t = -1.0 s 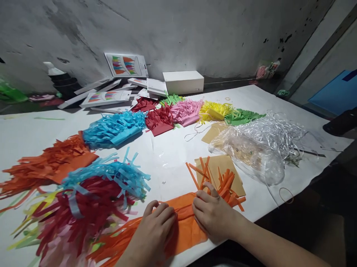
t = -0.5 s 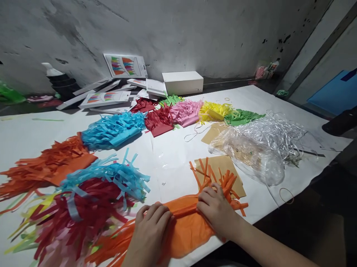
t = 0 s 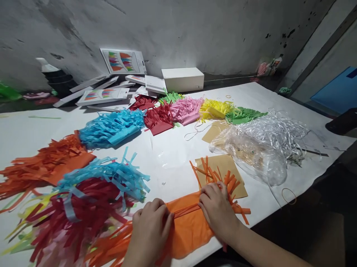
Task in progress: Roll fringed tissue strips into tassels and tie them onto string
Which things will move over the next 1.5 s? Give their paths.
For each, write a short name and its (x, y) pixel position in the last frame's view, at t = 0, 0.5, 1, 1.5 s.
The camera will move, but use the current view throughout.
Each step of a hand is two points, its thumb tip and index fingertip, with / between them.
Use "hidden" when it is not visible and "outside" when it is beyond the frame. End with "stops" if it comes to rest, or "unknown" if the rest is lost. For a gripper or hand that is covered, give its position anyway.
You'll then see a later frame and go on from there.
left hand: (169, 212)/(169, 220) (167, 211)/(175, 215) (169, 217)/(176, 219) (170, 209)/(178, 213)
right hand: (201, 200)/(200, 204) (194, 205)/(196, 208) (198, 210)/(200, 215) (192, 209)/(195, 212)

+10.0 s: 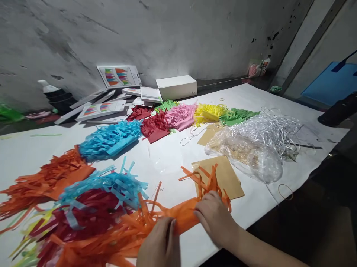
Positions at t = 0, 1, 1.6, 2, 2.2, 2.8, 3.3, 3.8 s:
right hand: (196, 211)/(198, 217) (201, 200)/(197, 201) (200, 204)/(198, 211) (202, 210)/(202, 218) (201, 211)/(202, 219) (194, 223)/(197, 221) (202, 210)/(203, 217) (203, 207)/(200, 211)

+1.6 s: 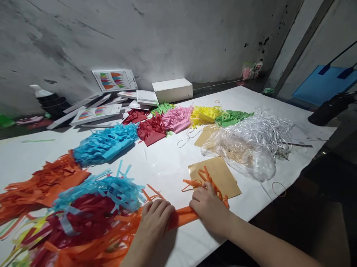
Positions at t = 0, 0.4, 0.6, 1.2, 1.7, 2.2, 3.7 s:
orange fringed tissue sheet: (182, 217) (182, 218) (183, 218) (181, 219) (185, 218) (185, 217) (189, 218)
left hand: (166, 213)/(174, 212) (167, 222)/(174, 224) (168, 225)/(175, 226) (171, 224)/(177, 230) (171, 224)/(173, 226) (169, 220)/(171, 222) (174, 220)/(176, 224)
right hand: (197, 204)/(195, 211) (199, 211)/(199, 218) (198, 211)/(199, 219) (191, 223)/(195, 222) (199, 211)/(200, 217) (200, 208)/(197, 212) (204, 207)/(201, 212)

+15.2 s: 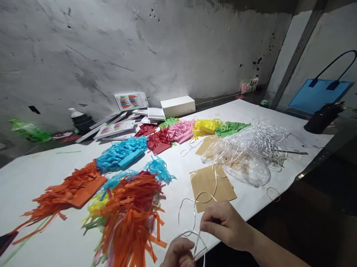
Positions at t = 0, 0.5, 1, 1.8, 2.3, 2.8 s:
white ribbon string: (196, 226) (193, 218) (195, 211) (207, 187) (195, 195) (196, 184)
right hand: (196, 230)/(201, 237) (190, 254)/(189, 252) (201, 198)/(203, 204) (219, 159)/(220, 166) (197, 176)/(199, 181) (154, 208)/(161, 216)

